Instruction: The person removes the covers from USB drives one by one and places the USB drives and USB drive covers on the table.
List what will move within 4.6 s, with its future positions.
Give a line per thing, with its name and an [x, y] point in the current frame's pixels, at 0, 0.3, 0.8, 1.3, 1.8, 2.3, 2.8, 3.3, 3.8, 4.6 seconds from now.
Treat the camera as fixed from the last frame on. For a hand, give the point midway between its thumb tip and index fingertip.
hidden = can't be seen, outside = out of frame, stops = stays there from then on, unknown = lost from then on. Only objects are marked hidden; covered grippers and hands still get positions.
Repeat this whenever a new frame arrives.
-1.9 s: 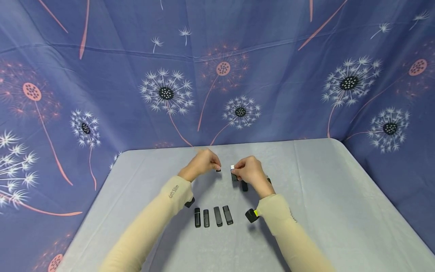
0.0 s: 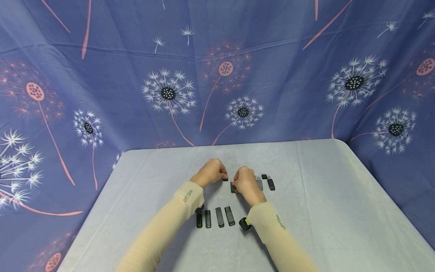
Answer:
left hand: [231, 178] [233, 179] [226, 174] [224, 180] [225, 195] [224, 210] [224, 220] [218, 222] [204, 219] [200, 219]
right hand: [237, 185] [236, 183] [235, 180] [247, 185] [252, 197] [250, 214] [250, 222] [244, 222] [237, 219] [232, 219]

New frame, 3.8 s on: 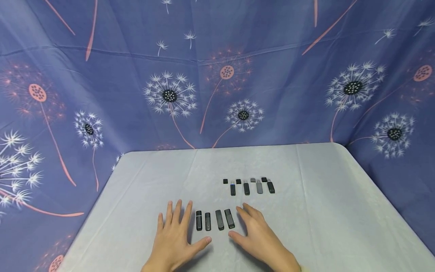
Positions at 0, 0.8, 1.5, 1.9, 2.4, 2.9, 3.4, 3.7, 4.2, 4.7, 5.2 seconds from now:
black USB drive with silver connector: [230, 221] [227, 217] [230, 216] [230, 217] [235, 211] [235, 208] [235, 208] [235, 209] [235, 211] [234, 215] hidden
left hand: [204, 222] [201, 221] [203, 223] [207, 221] [214, 213] [224, 205] [232, 204] [234, 206] [238, 209] [240, 217] [239, 219]
right hand: [237, 222] [232, 222] [235, 222] [234, 223] [238, 217] [236, 214] [235, 213] [234, 214] [232, 217] [231, 224] [230, 229]

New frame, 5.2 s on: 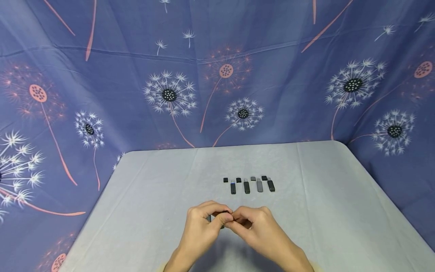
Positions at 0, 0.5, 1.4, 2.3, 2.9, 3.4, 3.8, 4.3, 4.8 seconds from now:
black USB drive with silver connector: hidden hidden [237, 220] [243, 212] [253, 198] [246, 182] [234, 177] [221, 177] [218, 176]
small black USB cap: hidden hidden [225, 211] [223, 209] [224, 198] [221, 183] [216, 176] [206, 173] [206, 171]
left hand: [238, 217] [239, 219] [235, 214] [228, 211] [229, 200] [225, 184] [221, 177] [212, 173] [211, 171]
right hand: [229, 227] [231, 228] [236, 230] [245, 217] [256, 198] [251, 183] [238, 177] [224, 175] [221, 174]

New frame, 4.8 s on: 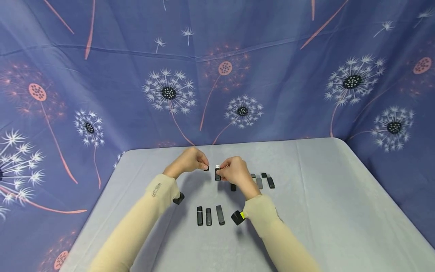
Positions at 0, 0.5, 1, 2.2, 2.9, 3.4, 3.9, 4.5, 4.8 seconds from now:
black USB drive with silver connector: [217, 174] [219, 173] [218, 182] stops
small black USB cap: [206, 168] [208, 173] [211, 176] stops
left hand: [211, 169] [214, 173] [217, 176] [217, 178] [217, 177] [217, 175] [216, 172] [215, 188] [217, 197]
right hand: [221, 172] [223, 172] [222, 181] [223, 184] [222, 184] [223, 184] [226, 182] [229, 193] [232, 200]

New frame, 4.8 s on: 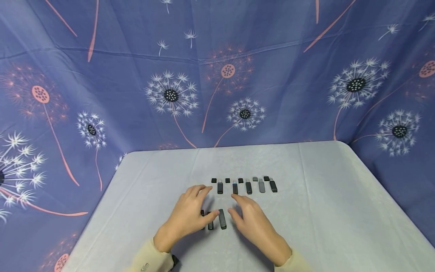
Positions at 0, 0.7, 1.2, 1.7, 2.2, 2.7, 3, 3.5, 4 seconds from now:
left hand: [219, 200] [224, 212] [224, 215] [223, 215] [219, 217] [213, 217] [210, 219] [203, 220] [199, 220]
right hand: [234, 204] [245, 219] [252, 218] [255, 216] [249, 214] [243, 216] [237, 219] [229, 221] [227, 220]

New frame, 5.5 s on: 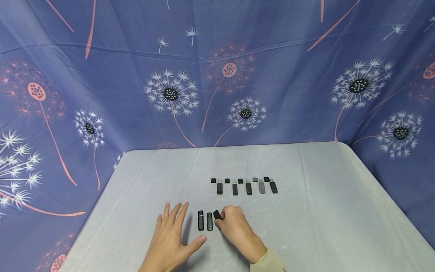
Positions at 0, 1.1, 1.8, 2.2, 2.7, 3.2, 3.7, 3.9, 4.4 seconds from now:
dark gray capped USB drive: [218, 216] [224, 216] [243, 218] [246, 224] [252, 224] [251, 224] [248, 222] [247, 223] [241, 226]
left hand: [199, 221] [209, 216] [226, 220] [231, 225] [235, 227] [235, 226] [236, 227] [238, 226] [241, 224]
right hand: [223, 226] [229, 224] [246, 225] [249, 230] [255, 231] [254, 231] [251, 228] [249, 229] [244, 233]

